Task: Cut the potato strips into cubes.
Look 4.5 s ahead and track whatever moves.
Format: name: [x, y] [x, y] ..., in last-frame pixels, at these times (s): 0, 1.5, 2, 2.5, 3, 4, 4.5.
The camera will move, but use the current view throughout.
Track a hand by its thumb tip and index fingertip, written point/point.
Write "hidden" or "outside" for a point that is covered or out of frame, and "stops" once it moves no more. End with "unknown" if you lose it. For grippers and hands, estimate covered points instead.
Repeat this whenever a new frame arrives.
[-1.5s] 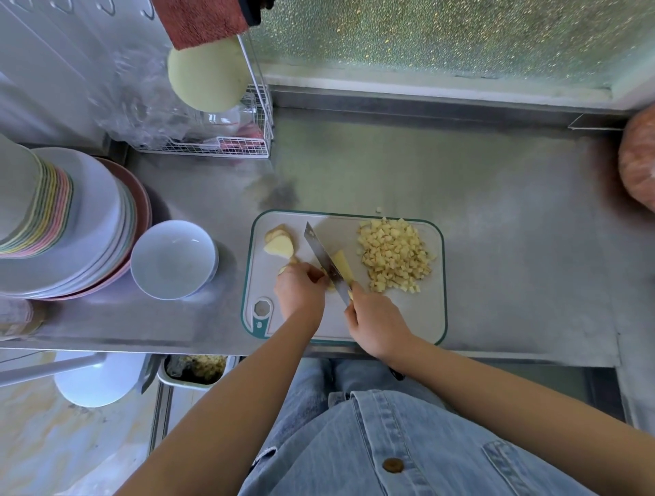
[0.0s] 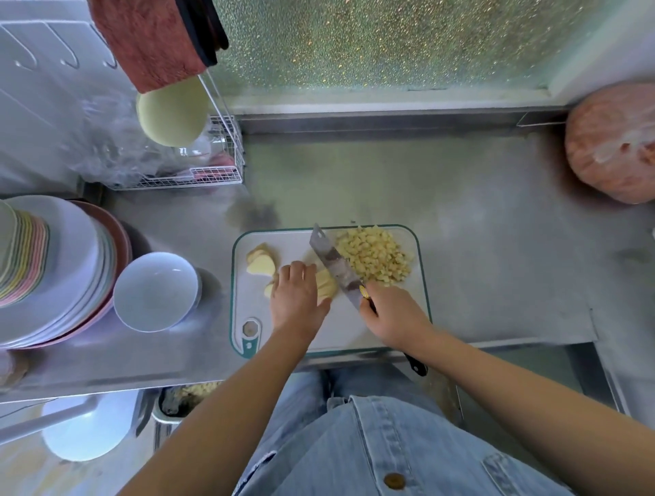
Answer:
cleaver with black handle: [350, 283] [334, 282] [335, 276] [330, 282] [333, 279] [330, 278] [322, 287]
bunch of potato strips: [324, 284] [320, 285] [316, 284] [314, 285] [314, 285] [312, 286] [311, 289]
left hand: [327, 295]/[312, 267] [315, 285]/[308, 277] [318, 289]/[305, 273] [312, 287]/[304, 279] [314, 287]/[303, 275] [303, 287]/[296, 280] [299, 281]/[299, 278]
right hand: [366, 298]/[374, 307] [350, 298]/[353, 301] [351, 294]/[356, 301] [348, 298]/[351, 303] [350, 299]/[356, 305] [349, 298]/[356, 305] [339, 305]/[343, 309]

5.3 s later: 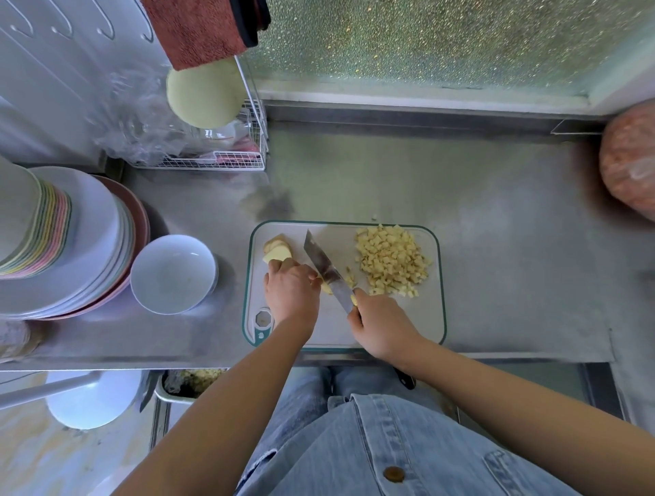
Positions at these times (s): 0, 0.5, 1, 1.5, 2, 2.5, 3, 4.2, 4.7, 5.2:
cleaver with black handle: [339, 285] [340, 281] [345, 305] [370, 286] [381, 287] [357, 286] [352, 289] [332, 295] stops
bunch of potato strips: [325, 285] [325, 286] [350, 285] hidden hidden hidden hidden hidden hidden hidden
left hand: [313, 276]/[313, 274] [315, 277]/[312, 273] [302, 294]/[299, 276] [303, 297]/[299, 277] [297, 298]/[295, 285] [339, 260]/[351, 272] [327, 273]/[344, 278] [314, 270]/[330, 278] [311, 265]/[322, 279] [307, 260]/[312, 277]
right hand: [355, 305]/[358, 309] [357, 300]/[365, 311] [361, 322]/[375, 334] [384, 304]/[397, 319] [388, 298]/[396, 310] [375, 313]/[368, 296] [361, 309]/[339, 284] [338, 272]/[332, 247] [344, 258]/[334, 245] [374, 262]/[383, 271]

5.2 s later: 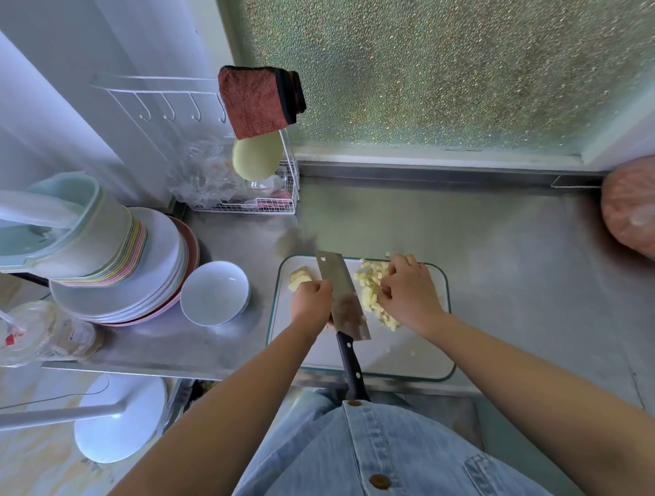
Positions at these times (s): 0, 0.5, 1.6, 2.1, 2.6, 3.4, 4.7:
cleaver with black handle: [346, 312] [343, 304] [352, 297] [354, 288] [356, 290] [387, 288] [368, 307]
left hand: [325, 283]/[329, 298] [319, 282]/[333, 291] [324, 275]/[337, 285] [313, 282]/[326, 283] [295, 293]/[301, 286] [341, 288]/[346, 279] [308, 312]/[306, 302]
right hand: [384, 290]/[392, 298] [368, 314]/[349, 295] [368, 289]/[365, 291] [358, 302]/[351, 287] [364, 302]/[367, 310] [391, 302]/[390, 310] [378, 320]/[387, 330]

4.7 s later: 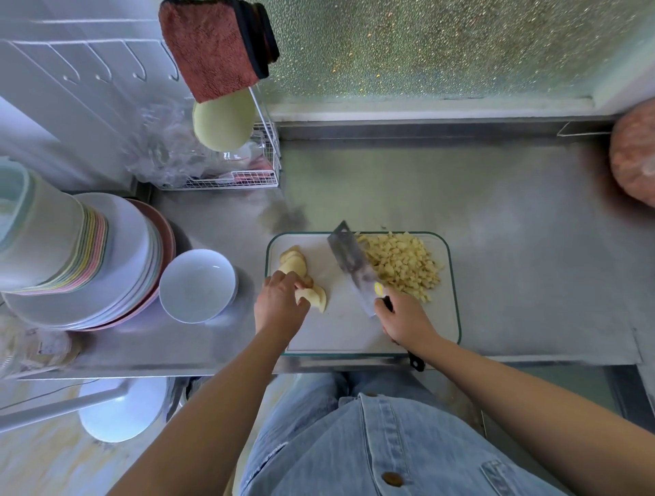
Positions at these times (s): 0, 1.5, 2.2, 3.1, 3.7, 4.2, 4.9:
cleaver with black handle: [367, 286] [369, 284] [369, 288] [361, 293] [377, 304] [363, 300] [366, 310]
sliced potato wedge: [312, 297] [332, 290] [332, 295] [332, 295] [336, 292] [344, 302] [347, 307]
left hand: [303, 296]/[300, 286] [333, 295]/[323, 286] [303, 294]/[304, 286] [302, 297]/[287, 294] [332, 290]/[325, 289] [337, 304]/[338, 299] [338, 304]/[338, 305]
right hand: [380, 300]/[390, 310] [382, 297]/[394, 305] [379, 299]/[385, 309] [376, 310]/[370, 311] [390, 325]/[392, 332] [374, 323]/[378, 328] [382, 326]/[385, 328]

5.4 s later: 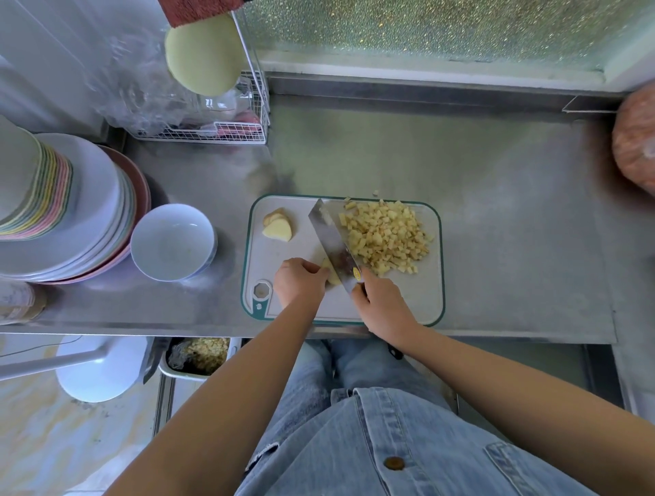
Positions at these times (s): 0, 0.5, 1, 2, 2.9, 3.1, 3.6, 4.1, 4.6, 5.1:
cleaver with black handle: [345, 266] [344, 277] [341, 263] [317, 287] [374, 249] [362, 250] [346, 257] stops
left hand: [324, 271]/[325, 276] [319, 272]/[324, 278] [319, 271]/[323, 279] [281, 257]/[291, 270] [332, 260]/[338, 254] [330, 267]/[329, 256] [321, 278]/[311, 266] [317, 274]/[316, 271] [317, 275]/[317, 270] [317, 280]/[310, 268]
right hand: [359, 283]/[356, 283] [359, 294]/[360, 295] [357, 283]/[359, 287] [334, 268]/[326, 251] [383, 278]/[387, 280] [375, 280]/[379, 280] [359, 281]/[359, 282] [355, 276]/[358, 276] [352, 285]/[354, 278] [353, 279]/[358, 275]

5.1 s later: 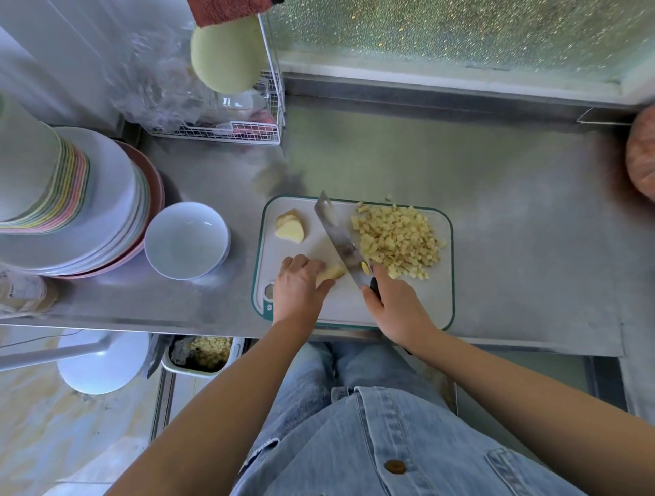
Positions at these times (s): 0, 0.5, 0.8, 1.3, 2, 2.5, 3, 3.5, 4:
cleaver with black handle: [354, 262] [348, 276] [352, 266] [347, 283] [346, 285] [348, 286] [354, 286] [343, 299] [347, 295]
sliced potato wedge: [330, 273] [333, 273] [328, 273] [328, 276] [324, 276] [320, 277] [322, 278] [295, 273] [295, 273]
left hand: [328, 283]/[320, 270] [327, 279]/[326, 276] [326, 281]/[319, 266] [320, 276]/[318, 273] [318, 280]/[313, 278] [317, 282]/[311, 281] [316, 277]/[314, 273] [278, 298]/[282, 283] [287, 296]/[285, 279]
right hand: [365, 284]/[369, 280] [359, 297]/[363, 295] [361, 290]/[366, 289] [359, 303]/[361, 298] [359, 308]/[363, 304] [363, 309]/[365, 305] [369, 310]/[374, 309] [360, 319]/[367, 320] [361, 316]/[368, 320]

